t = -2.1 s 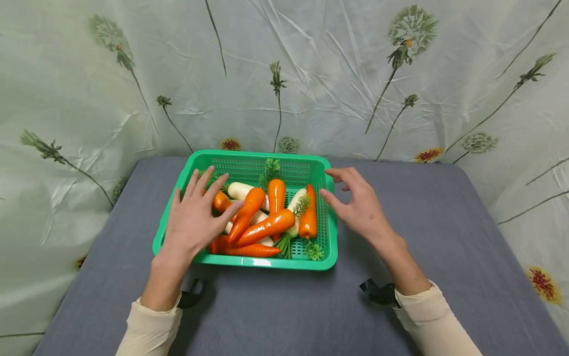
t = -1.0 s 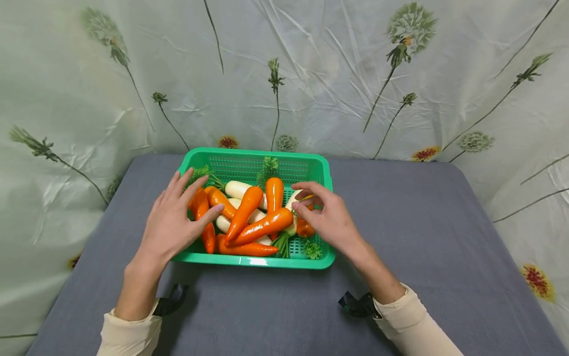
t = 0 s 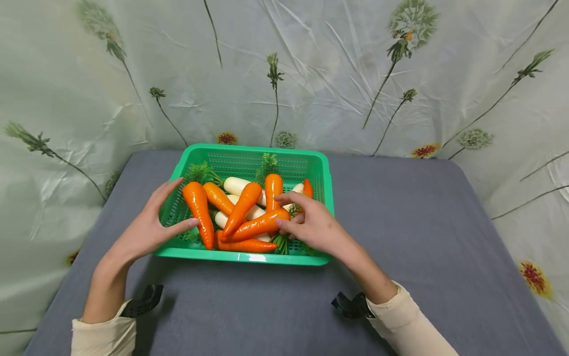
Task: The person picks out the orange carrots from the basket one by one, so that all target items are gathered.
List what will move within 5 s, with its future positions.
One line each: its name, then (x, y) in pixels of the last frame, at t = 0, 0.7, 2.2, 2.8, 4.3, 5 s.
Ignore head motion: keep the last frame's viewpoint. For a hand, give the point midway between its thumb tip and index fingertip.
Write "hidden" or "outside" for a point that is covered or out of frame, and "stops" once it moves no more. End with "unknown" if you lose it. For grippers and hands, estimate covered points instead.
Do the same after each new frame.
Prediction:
orange carrot: (262, 224) (269, 210) (319, 182) (335, 180) (351, 190) (349, 194)
left hand: (185, 200) (171, 215) stops
right hand: (272, 213) (265, 205) (310, 176) (328, 173) (345, 181) (341, 184)

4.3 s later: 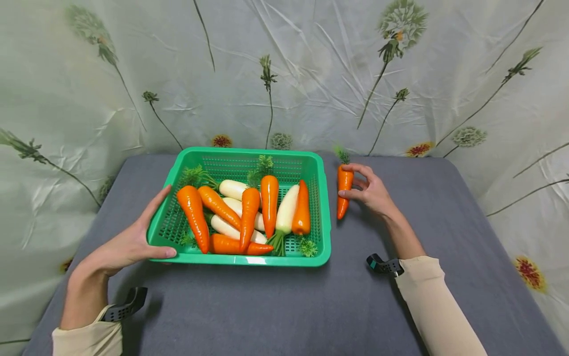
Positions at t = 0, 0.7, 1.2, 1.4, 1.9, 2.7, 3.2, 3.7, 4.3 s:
right hand: (340, 181) (337, 185) (337, 184) (340, 184) (342, 184) (343, 171) (335, 165) (325, 167) (306, 174)

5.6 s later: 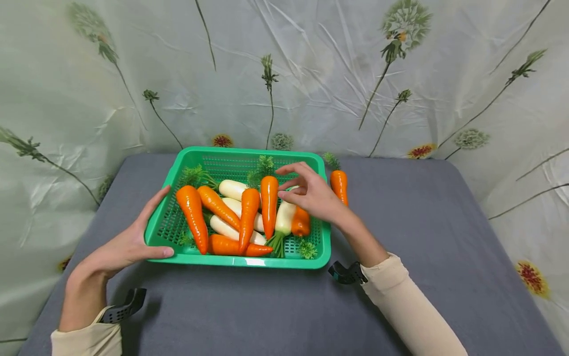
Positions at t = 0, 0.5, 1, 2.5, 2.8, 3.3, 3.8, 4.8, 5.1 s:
orange carrot: (269, 204) (269, 204) (268, 204) (267, 201) (267, 194) (270, 184) (278, 177) (316, 167) (322, 169)
right hand: (275, 184) (269, 187) (269, 189) (252, 203) (254, 195) (259, 184) (268, 176) (308, 166) (315, 168)

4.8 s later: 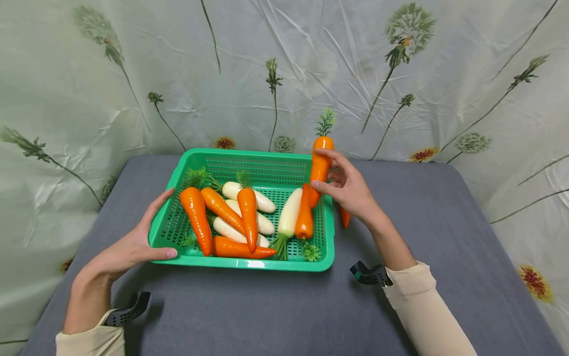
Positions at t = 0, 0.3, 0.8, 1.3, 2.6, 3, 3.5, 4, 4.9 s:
orange carrot: (320, 169) (324, 172) (336, 171) (349, 177) (363, 190) (362, 193) (359, 195) stops
right hand: (312, 168) (319, 171) (328, 169) (340, 174) (355, 188) (355, 191) (355, 191) (355, 193) (346, 181)

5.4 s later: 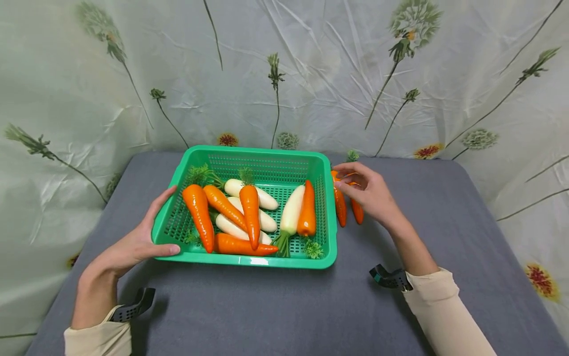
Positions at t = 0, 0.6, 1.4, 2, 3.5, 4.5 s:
orange carrot: (251, 214) (251, 214) (251, 214) (251, 214) (253, 214) (267, 190)
right hand: (333, 177) (307, 182) (281, 188) (260, 200) (243, 225) (260, 201)

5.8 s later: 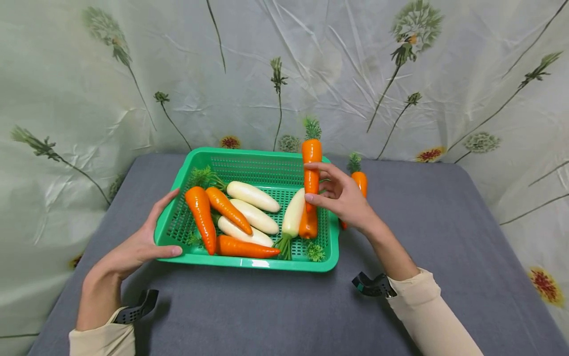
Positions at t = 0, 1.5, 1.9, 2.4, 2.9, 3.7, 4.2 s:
orange carrot: (312, 174) (356, 177) (365, 179) (375, 183) (377, 192) (367, 197) (367, 197)
right hand: (304, 182) (350, 185) (360, 186) (368, 191) (370, 198) stops

